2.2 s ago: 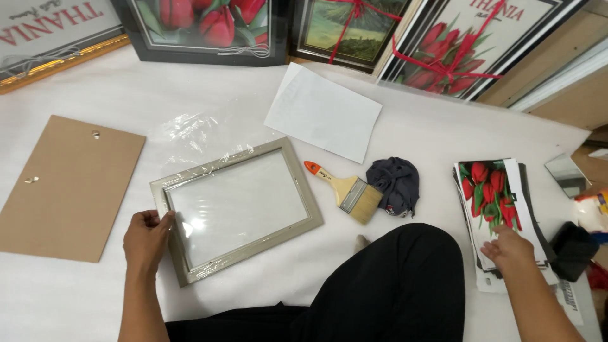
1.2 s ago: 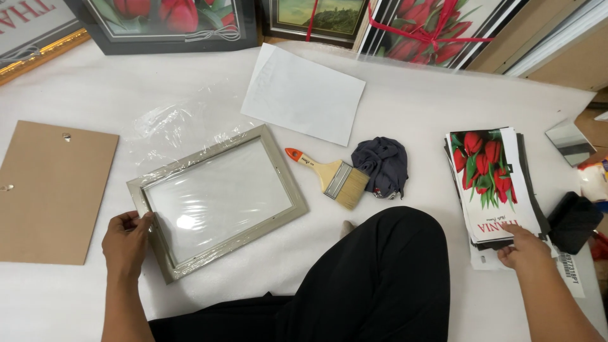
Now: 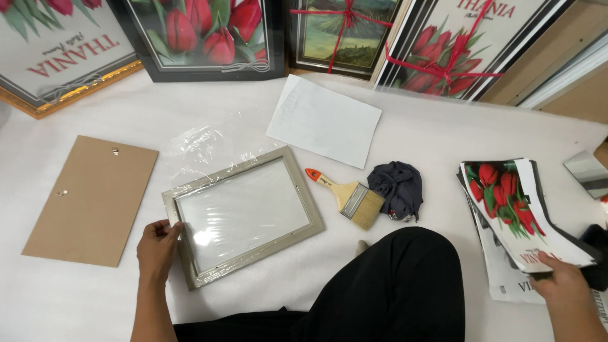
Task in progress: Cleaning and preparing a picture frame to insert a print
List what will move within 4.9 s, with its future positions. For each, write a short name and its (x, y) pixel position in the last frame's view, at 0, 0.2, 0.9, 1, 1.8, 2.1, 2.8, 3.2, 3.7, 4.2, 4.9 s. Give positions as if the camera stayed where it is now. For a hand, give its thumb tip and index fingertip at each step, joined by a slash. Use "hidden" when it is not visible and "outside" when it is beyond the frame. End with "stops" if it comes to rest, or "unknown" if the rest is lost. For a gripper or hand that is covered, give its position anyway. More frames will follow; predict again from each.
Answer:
stack of red tulip prints: (515, 215) (536, 221) (387, 132) (338, 138) (34, 276) (22, 304) (71, 306) (72, 304) (41, 320) outside (40, 313)
black-and-white tulip prints: (503, 264) (503, 264) (503, 264) (503, 264) hidden hidden (522, 231) (522, 227) (516, 210) (380, 229) (93, 271)
left hand: (178, 224)/(168, 225) (176, 230)/(164, 231) (172, 224)/(151, 227) (163, 217)/(159, 222) (65, 284)/(54, 281) (29, 322)/(28, 315) (76, 326)/(81, 321) (73, 329)/(79, 325) (57, 340)/(55, 337) (17, 338)/(8, 322) (50, 331)/(38, 326)
right hand: (532, 285)/(537, 258) (550, 251)/(533, 266) (444, 157)/(445, 130) (396, 151)/(397, 127) (110, 233)/(130, 215) (153, 291)/(163, 282) (536, 253)/(540, 265) (526, 274)/(533, 282) (530, 270)/(532, 254) unknown

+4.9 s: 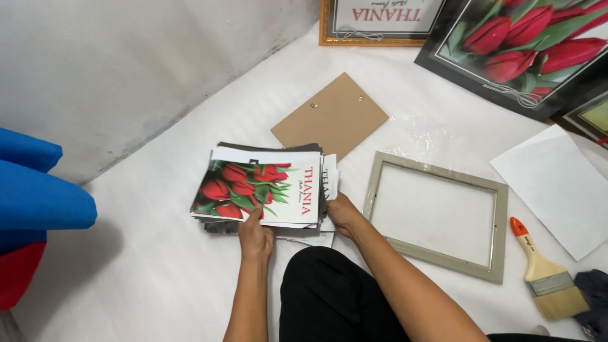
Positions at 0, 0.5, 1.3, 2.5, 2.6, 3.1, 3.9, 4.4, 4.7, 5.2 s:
stack of red tulip prints: (259, 188) (260, 193) (253, 195) (248, 197) (249, 197) (251, 197) (244, 201) stops
black-and-white tulip prints: (326, 190) (319, 200) (328, 196) (333, 191) stops
dark-bordered city print with beige back: hidden hidden hidden (296, 197) (296, 196) (300, 193) (322, 181) (339, 173) (418, 144) (421, 174)
left hand: (259, 205)/(251, 195) (254, 212)/(255, 210) (312, 212)/(282, 197) (279, 207)/(270, 195) (279, 207)/(270, 195) (286, 207)/(273, 193) (366, 218)/(349, 192) (357, 200)/(355, 198) (391, 168)/(384, 166) (390, 184)/(392, 175)
right hand: (315, 201)/(320, 193) (328, 208)/(345, 200) (332, 231)/(329, 209) (311, 219)/(321, 208) (311, 219)/(321, 206) (302, 210)/(316, 204) (505, 218)/(495, 215) (521, 217)/(511, 211) (527, 203)/(513, 204) (482, 214)/(470, 225)

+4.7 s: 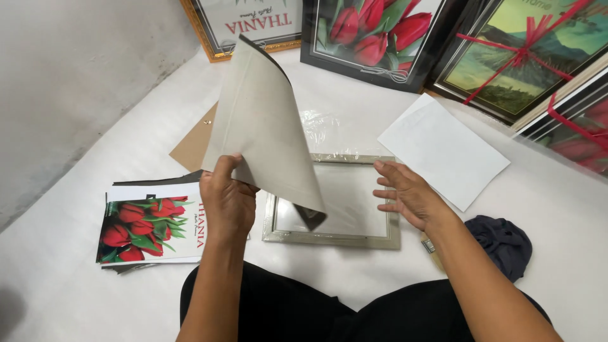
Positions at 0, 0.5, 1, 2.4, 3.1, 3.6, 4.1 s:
dark-bordered city print with beige back: (264, 133) (310, 158) (311, 183) (329, 211) (342, 203) (338, 198) (337, 196)
left hand: (243, 161)/(240, 160) (280, 173)/(287, 164) (284, 187)/(282, 187) (289, 173)/(292, 176) (289, 183)/(279, 167) (296, 192)/(272, 178) (297, 196)/(273, 180)
right hand: (376, 163)/(384, 166) (367, 182)/(367, 194) (359, 183)/(347, 190) (385, 176)/(385, 176) (392, 186)/(399, 181) (384, 200)/(404, 188) (381, 202)/(401, 188)

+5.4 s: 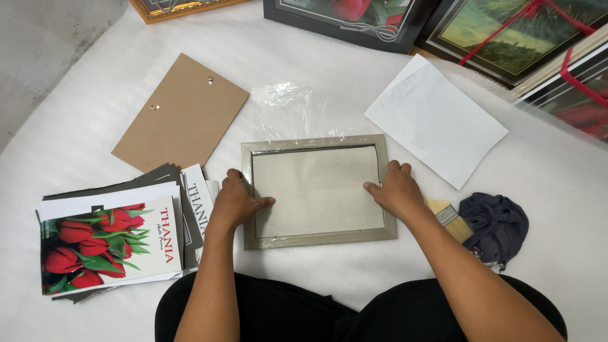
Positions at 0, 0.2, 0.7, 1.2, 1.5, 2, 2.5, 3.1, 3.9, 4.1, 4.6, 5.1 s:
dark-bordered city print with beige back: (318, 192) (318, 192) (318, 192) (316, 192) (317, 193) (326, 196) (224, 117) (187, 123) stops
paintbrush with orange-tipped handle: (442, 213) (442, 213) (442, 213) (436, 221) (424, 196) (441, 219) (444, 233) (387, 236) (129, 286) (130, 274) (284, 247) (232, 261)
left hand: (272, 202)/(240, 179) (271, 201)/(240, 179) (272, 200)/(240, 178) (274, 192)/(263, 178) (286, 191)/(259, 173) (281, 189)/(278, 181) (199, 177)/(188, 155) (163, 165)/(131, 188) (255, 168)/(235, 158) (258, 167)/(242, 158) stops
right hand: (370, 184)/(391, 171) (361, 188)/(379, 156) (359, 191)/(373, 161) (405, 183)/(415, 176) (409, 181)/(416, 169) (387, 184)/(395, 175) (400, 174)/(404, 168) (397, 164)/(408, 187) (287, 220)/(284, 206) (272, 217)/(269, 207) (361, 209)/(356, 200) (337, 207)/(335, 200)

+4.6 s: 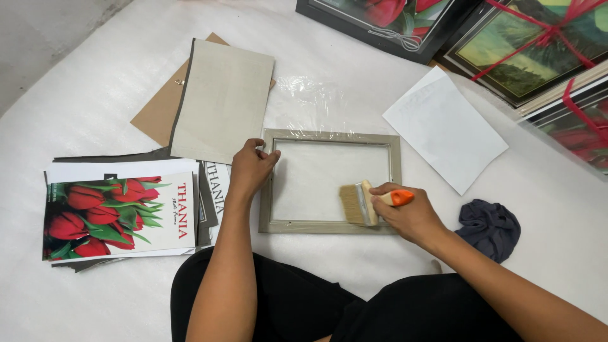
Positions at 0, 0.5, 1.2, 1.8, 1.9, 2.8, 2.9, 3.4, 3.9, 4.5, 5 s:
paintbrush with orange-tipped handle: (372, 202) (353, 198) (400, 183) (299, 159) (319, 156) (298, 161) (318, 163) (400, 170) (300, 197) (402, 179) (349, 183)
left hand: (278, 156)/(261, 148) (277, 156)/(261, 148) (276, 154)/(261, 146) (284, 145)/(276, 131) (288, 148)/(275, 133) (272, 141)/(271, 136) (273, 141)/(272, 137) (271, 142)/(271, 136) (271, 143)/(272, 138) (269, 139)/(257, 129) (273, 139)/(239, 125)
right hand: (376, 203)/(371, 195) (354, 199)/(351, 192) (397, 180)/(393, 175) (304, 157)/(301, 150) (324, 154)/(321, 148) (305, 159)/(304, 152) (324, 160)/(322, 154) (400, 172)/(395, 164) (302, 203)/(301, 190) (389, 191)/(389, 184) (350, 192)/(348, 180)

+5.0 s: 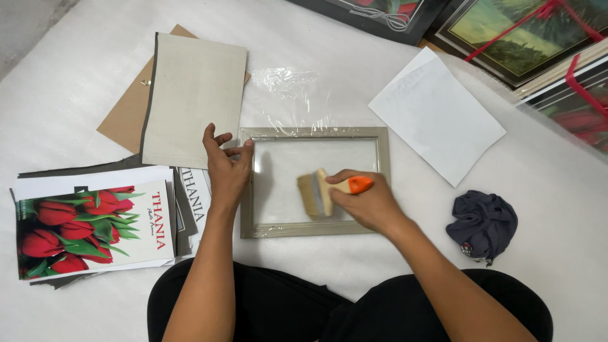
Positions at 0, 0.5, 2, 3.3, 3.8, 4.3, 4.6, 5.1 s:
paintbrush with orange-tipped handle: (329, 192) (333, 175) (380, 155) (281, 194) (394, 193) (307, 203) (399, 199) (281, 187)
left hand: (250, 142)/(212, 128) (248, 141)/(213, 129) (242, 141)/(221, 129) (240, 144)/(229, 126) (241, 145)/(231, 127) (241, 145)/(232, 127) stops
right hand: (334, 197)/(331, 183) (343, 180)/(337, 166) (378, 155)/(376, 146) (292, 194)/(288, 183) (391, 197)/(387, 187) (313, 205)/(307, 193) (395, 199)/(391, 190) (289, 191)/(284, 179)

